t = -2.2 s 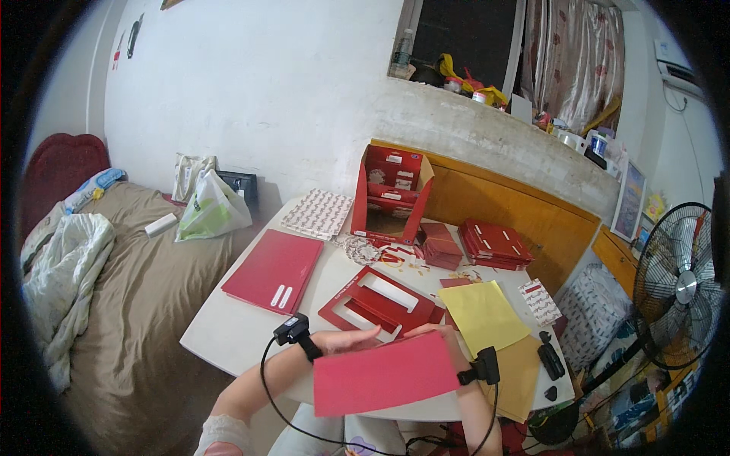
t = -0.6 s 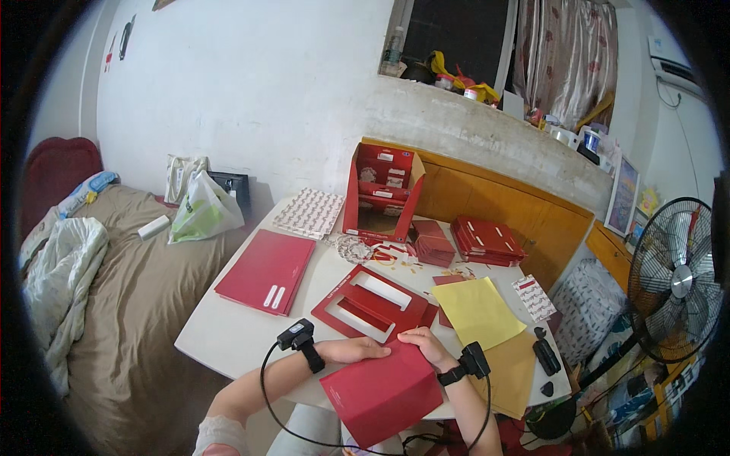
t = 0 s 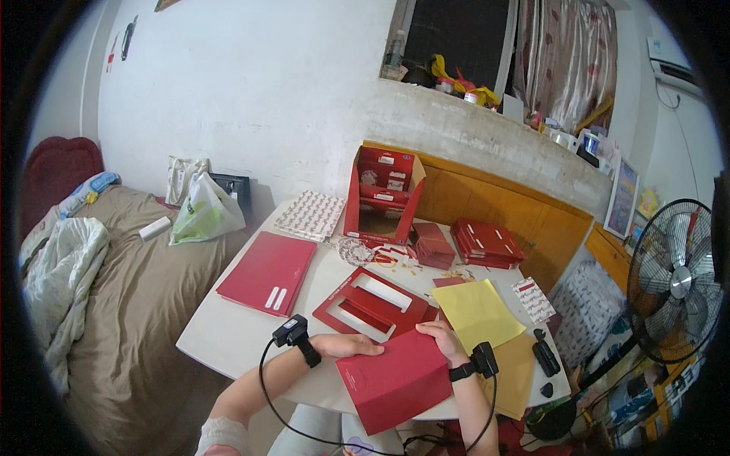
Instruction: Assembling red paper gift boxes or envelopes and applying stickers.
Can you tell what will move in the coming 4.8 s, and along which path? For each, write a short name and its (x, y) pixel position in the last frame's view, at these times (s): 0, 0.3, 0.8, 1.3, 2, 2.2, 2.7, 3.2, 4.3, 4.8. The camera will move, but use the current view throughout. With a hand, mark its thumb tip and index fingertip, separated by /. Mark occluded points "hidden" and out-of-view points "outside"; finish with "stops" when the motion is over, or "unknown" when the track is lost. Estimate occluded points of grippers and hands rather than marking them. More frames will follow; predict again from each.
red tri-fold paper card: (395, 378) (401, 375) (416, 367) (416, 360) (403, 335) (380, 320) (383, 331) (387, 366) (390, 346) (393, 331)
left hand: (385, 347)/(383, 367) (379, 342)/(371, 368) (375, 333)/(365, 365) (371, 321)/(372, 352) (374, 319)/(395, 326) (364, 307)/(388, 316) (382, 325)/(387, 321) (384, 322)/(392, 335) (382, 328)/(381, 348) (384, 330)/(383, 351)
right hand: (421, 325)/(415, 331) (429, 321)/(423, 327) (443, 314)/(439, 321) (448, 314)/(442, 315) (442, 314)/(430, 315) (439, 310)/(425, 306) (426, 318)/(413, 310) (402, 336)/(398, 348) (408, 329)/(401, 346) (408, 328)/(400, 345)

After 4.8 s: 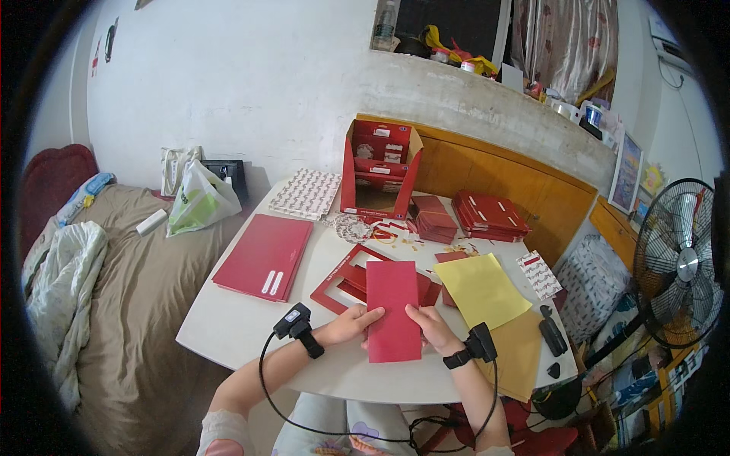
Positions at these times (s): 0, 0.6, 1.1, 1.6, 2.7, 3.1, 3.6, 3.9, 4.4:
red tri-fold paper card: (392, 311) (387, 289) (392, 276) (397, 268) (390, 282) stops
left hand: (382, 311)/(383, 333) (376, 300)/(383, 324) (379, 304)/(381, 335) (377, 303)/(379, 336) (296, 267)/(283, 270) (300, 269)/(288, 269) (298, 272)/(288, 272) (298, 278)/(287, 270) (293, 278)/(284, 275)
right hand: (408, 308)/(400, 325) (406, 312)/(399, 333) (409, 309)/(400, 335) (410, 307)/(407, 336) (444, 283)/(440, 309) unknown

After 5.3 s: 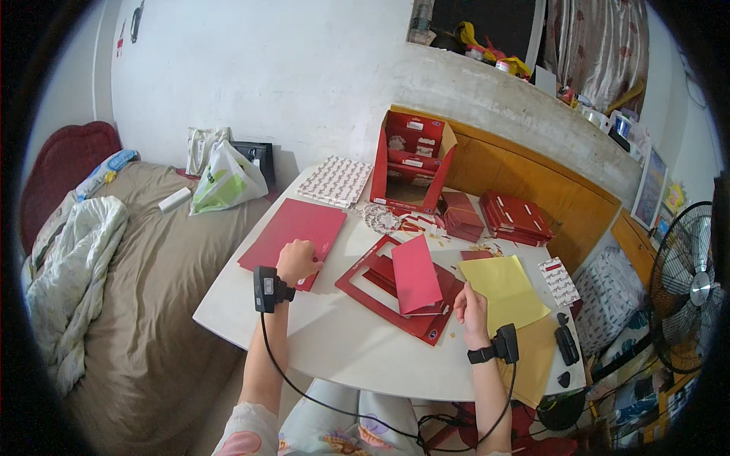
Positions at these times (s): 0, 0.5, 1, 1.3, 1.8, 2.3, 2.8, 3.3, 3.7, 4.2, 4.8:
red tri-fold paper card: (294, 237) (293, 237) (304, 228) (339, 192) (437, 264) (414, 308) (413, 329) (424, 364) (411, 377) (407, 371) (405, 386)
left hand: (317, 263)/(311, 258) (317, 256)/(319, 257) (319, 243)/(323, 227) (318, 231)/(323, 210) (369, 258)/(374, 235) (391, 287)/(394, 273) (393, 301)/(401, 279) (378, 313)/(404, 311) (406, 346)/(412, 354) (407, 341)/(409, 350) (417, 335)/(397, 356)

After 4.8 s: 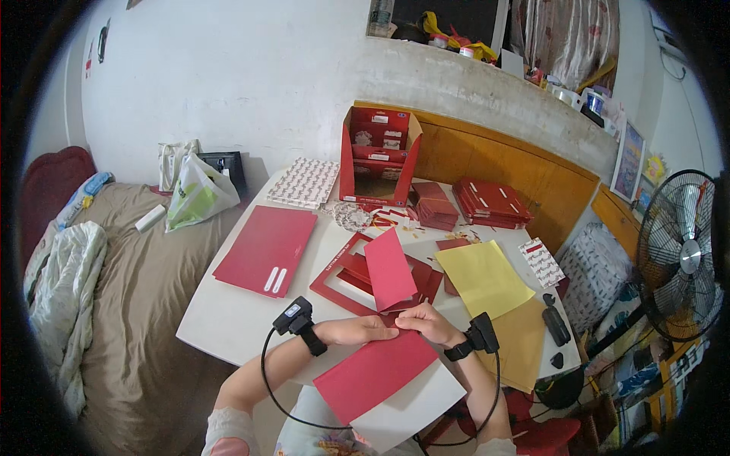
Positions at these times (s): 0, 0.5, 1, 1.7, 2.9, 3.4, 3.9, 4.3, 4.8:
red tri-fold paper card: (388, 386) (406, 362) (404, 359) (395, 372) (389, 373) (380, 382) (398, 286) (396, 266) (390, 286)
left hand: (397, 331)/(380, 354) (375, 334)/(357, 358) (364, 326)/(346, 350) (386, 328)/(375, 353) (389, 331)/(372, 345) (387, 343)/(377, 354) (359, 278)/(374, 279) (346, 266)/(367, 261) (366, 292)/(370, 275)
right hand: (398, 320)/(397, 331) (431, 296)/(426, 305) (433, 292)/(424, 304) (412, 306)/(408, 318) (401, 317)/(394, 319) (397, 325)/(398, 332) (465, 276)/(428, 270) (422, 290)/(423, 274) (425, 290)/(422, 280)

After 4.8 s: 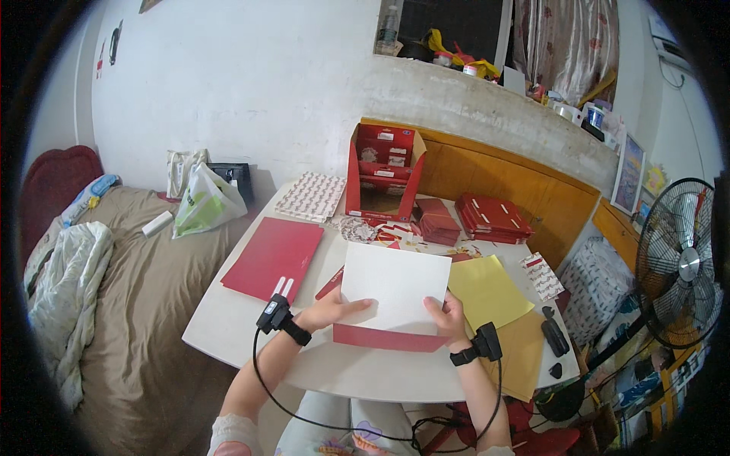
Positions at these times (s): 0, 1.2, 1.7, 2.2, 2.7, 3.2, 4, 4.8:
red tri-fold paper card: (392, 296) (396, 304) (399, 307) (397, 340) (388, 386) (386, 384) (406, 377) (388, 376)
left hand: (369, 301)/(373, 286) (361, 318)/(362, 254) (365, 327)/(367, 309) (322, 260)/(365, 296) (387, 354)/(394, 357) (388, 346)/(392, 355) (383, 345)/(368, 366) (379, 323)/(375, 344)
right hand: (426, 301)/(423, 292) (425, 305)/(421, 301) (441, 293)/(444, 282) (426, 306)/(422, 298) (400, 339)/(387, 331) (401, 324)/(394, 331) (422, 310)/(418, 321) (405, 318)/(402, 329)

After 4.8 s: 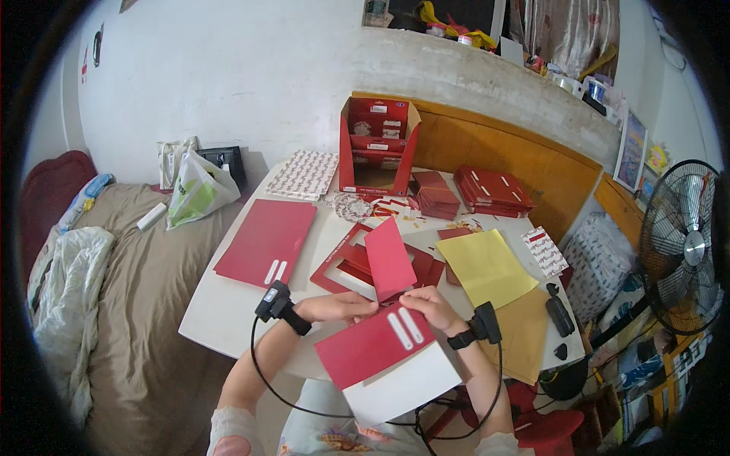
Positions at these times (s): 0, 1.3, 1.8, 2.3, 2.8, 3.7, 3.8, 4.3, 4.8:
red tri-fold paper card: (388, 360) (409, 344) (397, 333) (373, 260) (384, 278) (391, 305) (391, 310) (384, 336) (384, 340)
left hand: (376, 305)/(373, 327) (362, 314)/(352, 335) (346, 294)/(338, 317) (295, 252)/(351, 250) (335, 280)/(361, 264) (387, 308)/(394, 297) (389, 309)/(397, 300) (374, 286)/(387, 296) (371, 287)/(376, 309)
right hand: (403, 299)/(400, 310) (433, 281)/(437, 293) (437, 277)/(436, 288) (440, 266)/(436, 271) (392, 304)/(398, 301) (403, 296)/(394, 290) (417, 284)/(397, 286) (398, 298)/(396, 316) (407, 292)/(403, 312)

